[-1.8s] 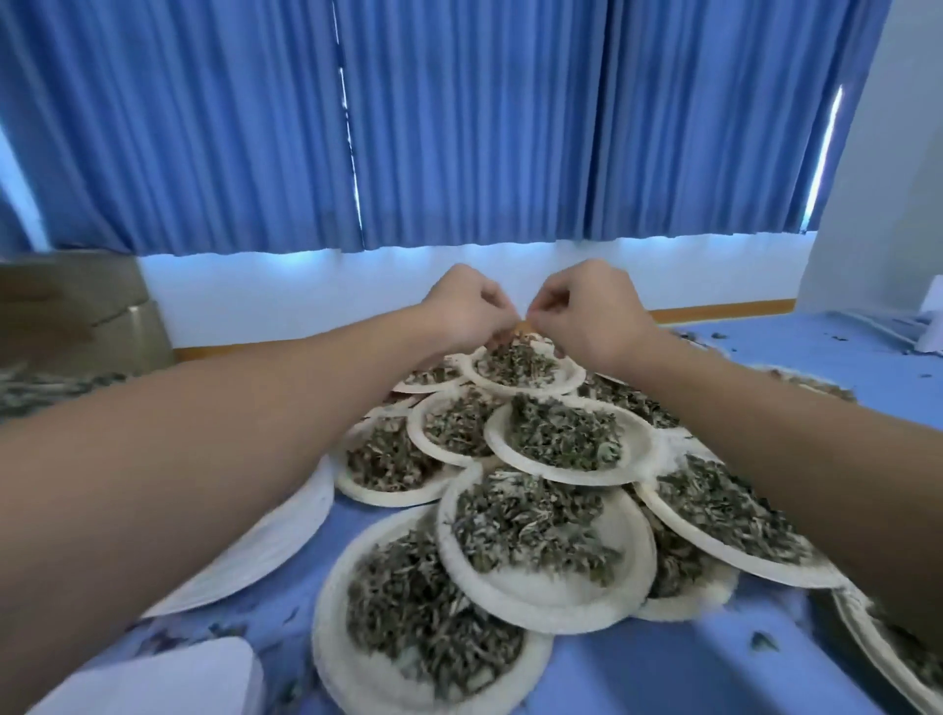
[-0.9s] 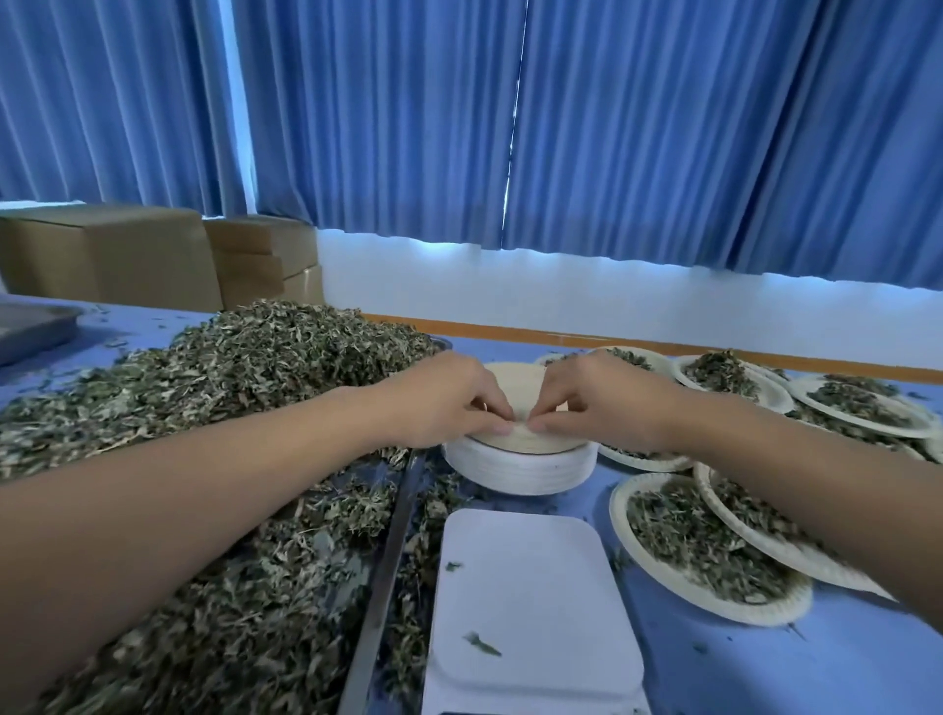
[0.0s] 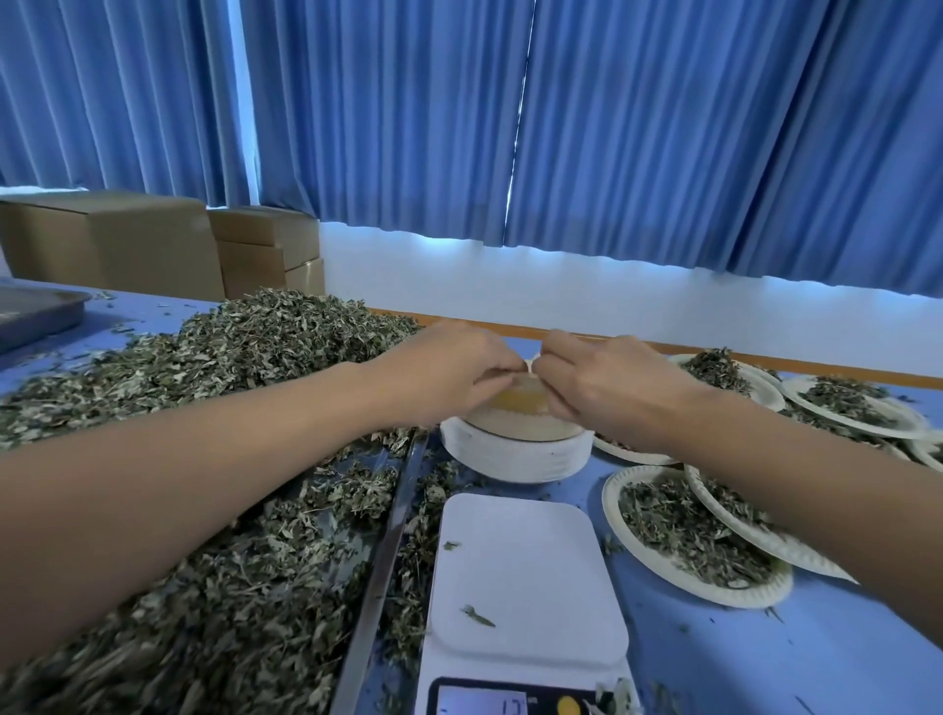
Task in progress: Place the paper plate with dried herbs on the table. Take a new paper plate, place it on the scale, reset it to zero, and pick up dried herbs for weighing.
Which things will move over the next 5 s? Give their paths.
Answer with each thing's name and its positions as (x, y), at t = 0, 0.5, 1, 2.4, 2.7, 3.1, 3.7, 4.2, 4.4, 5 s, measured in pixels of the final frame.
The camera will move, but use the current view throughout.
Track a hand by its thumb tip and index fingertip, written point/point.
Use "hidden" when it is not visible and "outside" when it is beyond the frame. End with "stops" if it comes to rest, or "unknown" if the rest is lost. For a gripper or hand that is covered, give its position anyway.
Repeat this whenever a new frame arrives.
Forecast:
beige paper plate: (522, 388) (516, 552) stops
handful of dried herbs: hidden hidden hidden (434, 469) (516, 538) (510, 545) stops
left hand: (516, 376)/(512, 385) (505, 652)/(501, 623) (360, 577)/(331, 623) (451, 364)/(424, 431) (571, 433)/(531, 485) (583, 446)/(545, 500) (388, 499)/(383, 504) (344, 534)/(359, 536) (350, 553)/(353, 529) (345, 575)/(337, 580)
right hand: (541, 380)/(546, 374) (649, 524)/(685, 587) (643, 564)/(696, 633) (641, 562)/(698, 627) (639, 568)/(697, 632) (635, 571)/(697, 635) (636, 571)/(688, 633) stops

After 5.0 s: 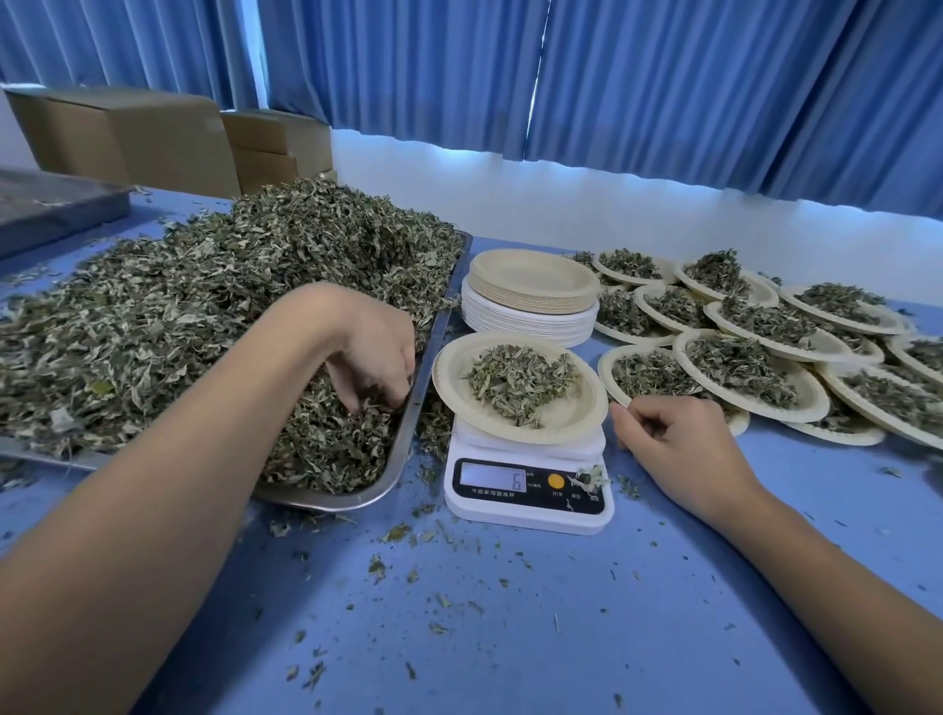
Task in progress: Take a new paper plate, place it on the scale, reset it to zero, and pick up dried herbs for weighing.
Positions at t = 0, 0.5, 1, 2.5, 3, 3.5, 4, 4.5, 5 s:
beige paper plate: (520, 388) (520, 388) (520, 388) (520, 388) (520, 388) (520, 388) (520, 388) (520, 388) (555, 386)
left hand: (388, 401)/(385, 397) (370, 420)/(374, 399) (464, 319)/(466, 306) (421, 324)/(420, 310) (384, 386)/(392, 366) (376, 335)/(392, 329) (404, 320)/(414, 313) (456, 306)/(446, 323) (515, 336)/(473, 345)
right hand: (618, 409)/(651, 450) (618, 409)/(649, 450) (616, 407)/(647, 450) (617, 409)/(643, 449) (616, 410)/(640, 453) (617, 409)/(641, 450) (616, 410)/(639, 451) (618, 395)/(627, 446) (643, 372)/(670, 421)

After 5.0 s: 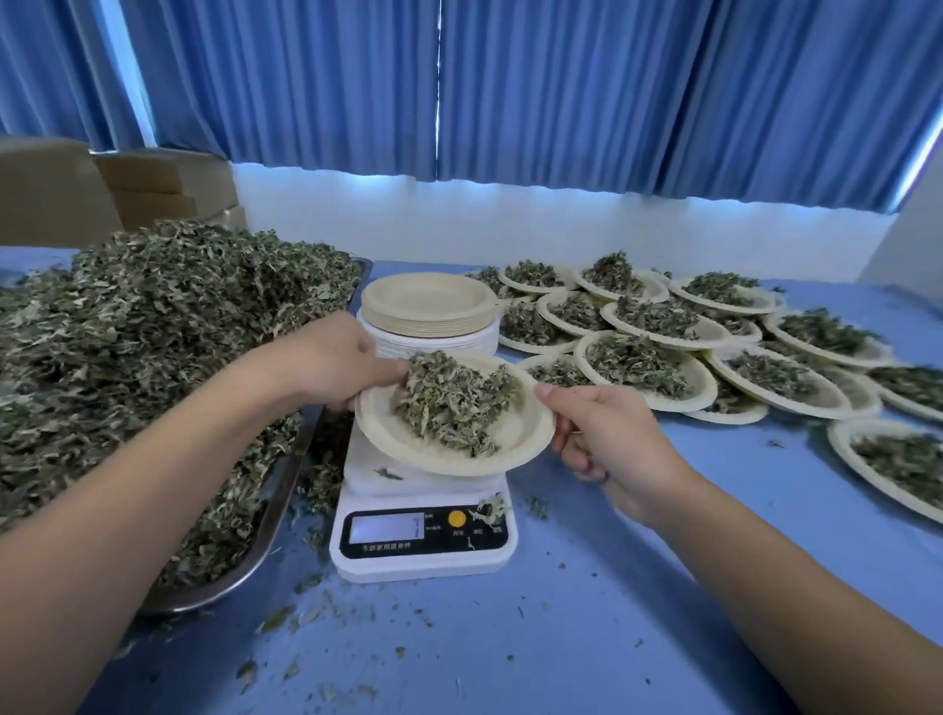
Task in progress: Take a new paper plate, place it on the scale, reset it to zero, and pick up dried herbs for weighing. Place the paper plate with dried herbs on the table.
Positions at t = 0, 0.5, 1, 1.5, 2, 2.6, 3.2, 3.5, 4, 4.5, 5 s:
beige paper plate: (455, 411) (687, 364) (810, 326) (783, 343) stops
beige paper plate: (429, 298) (429, 298) (429, 298) (429, 298) (429, 298) (436, 301) (429, 296) (421, 399) (420, 409) stops
left hand: (408, 366)/(359, 383) (630, 330)/(625, 334) (762, 300)/(753, 300) (698, 284)/(701, 294) (504, 281)/(503, 288) (423, 313)/(429, 322) (417, 291)/(424, 293) (406, 455)/(425, 432) (316, 334)/(337, 336) (332, 305)/(343, 279) (325, 341)/(330, 317)
right hand: (537, 386)/(565, 433) (761, 374)/(768, 377) (878, 346)/(901, 352) (871, 329)/(864, 346) (552, 289)/(545, 309) (453, 306)/(466, 319) (446, 293)/(446, 295) (514, 340)/(517, 372) (543, 430)/(571, 453) (540, 454)/(574, 456) (527, 458)/(568, 466)

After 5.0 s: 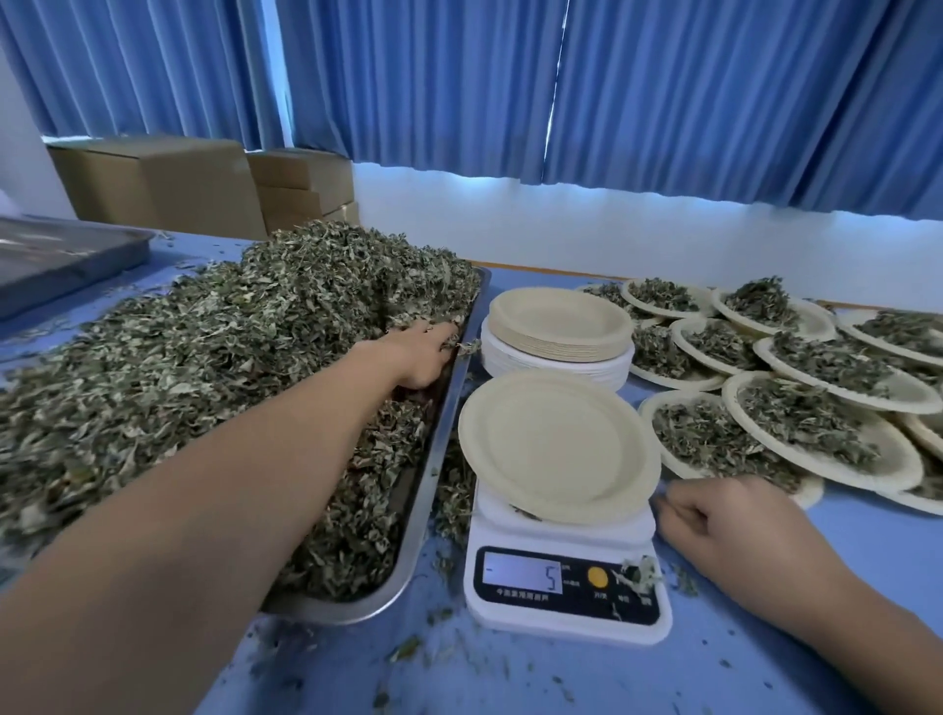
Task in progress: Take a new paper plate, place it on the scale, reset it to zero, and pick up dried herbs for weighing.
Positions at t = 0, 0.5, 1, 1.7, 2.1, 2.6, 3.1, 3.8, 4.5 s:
handful of dried herbs: hidden hidden (415, 377) (420, 402) (422, 403) (421, 405) (421, 393) (560, 445) (560, 445)
left hand: (443, 349)/(449, 324) (403, 411)/(444, 366) (407, 384)/(428, 352) (409, 427)/(432, 370) (410, 427)/(431, 369) (407, 429)/(430, 374) (411, 408)/(429, 354) (548, 390)/(544, 364) (380, 435)/(386, 417)
right hand: (663, 512)/(724, 537) (661, 503)/(717, 540) (660, 502)/(723, 531) (631, 560)/(689, 576) (632, 584)/(682, 578) (647, 548)/(691, 581) (679, 523)/(707, 551) (681, 513)/(708, 546) (682, 514)/(703, 543)

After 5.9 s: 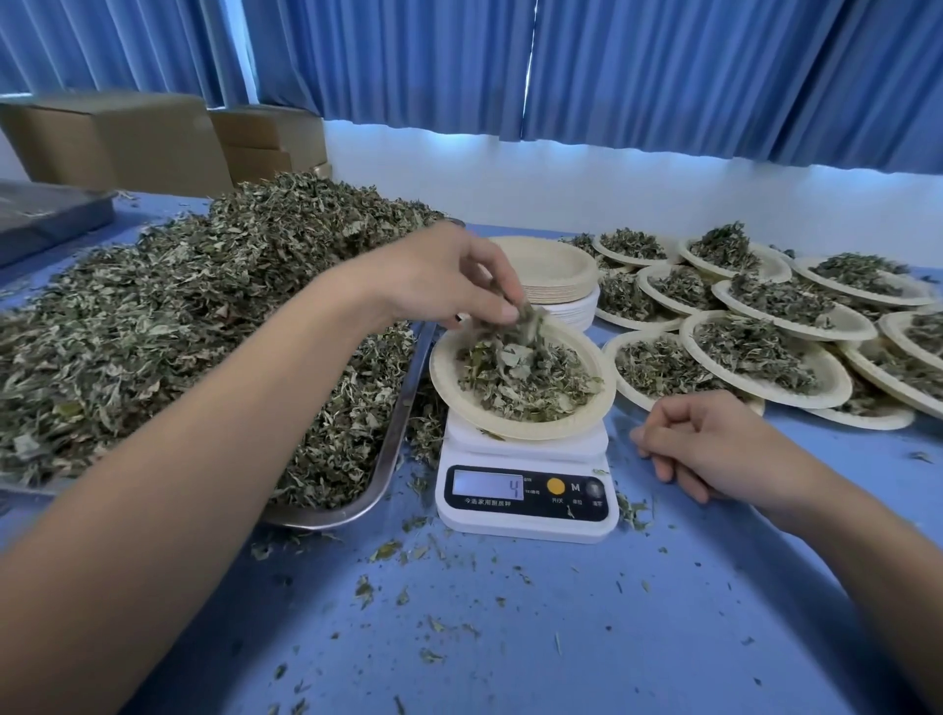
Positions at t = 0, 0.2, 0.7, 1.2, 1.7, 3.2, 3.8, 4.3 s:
left hand: (505, 319)/(515, 308) (499, 287)/(513, 296) (378, 381)/(374, 363) (394, 361)/(397, 352) (391, 344)/(402, 333) (463, 358)/(488, 313) (363, 378)/(373, 354) (372, 375)/(385, 358)

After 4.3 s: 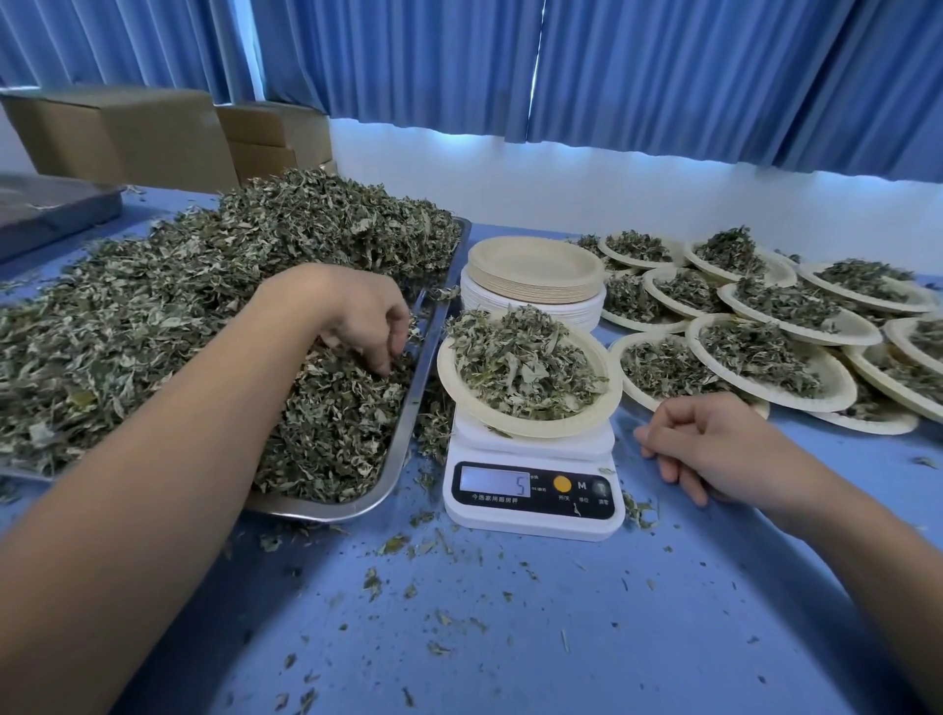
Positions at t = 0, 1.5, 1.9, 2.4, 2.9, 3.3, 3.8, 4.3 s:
pinch of dried herbs: hidden hidden (545, 359) (527, 298) (381, 270) hidden hidden hidden
pinch of dried herbs: hidden hidden hidden hidden hidden hidden (509, 361) (535, 335)
left hand: (379, 371)/(392, 355) (465, 283)/(454, 287) (546, 381)/(563, 350) (535, 312)/(537, 290) (389, 291)/(387, 274) (494, 340)/(505, 306) (499, 376)/(518, 356) (516, 321)/(540, 310)
right hand: (637, 431)/(657, 460) (636, 416)/(642, 444) (633, 415)/(641, 443) (634, 412)/(644, 444) (634, 418)/(642, 445) (636, 418)/(639, 444) (628, 415)/(639, 445) (626, 415)/(640, 447)

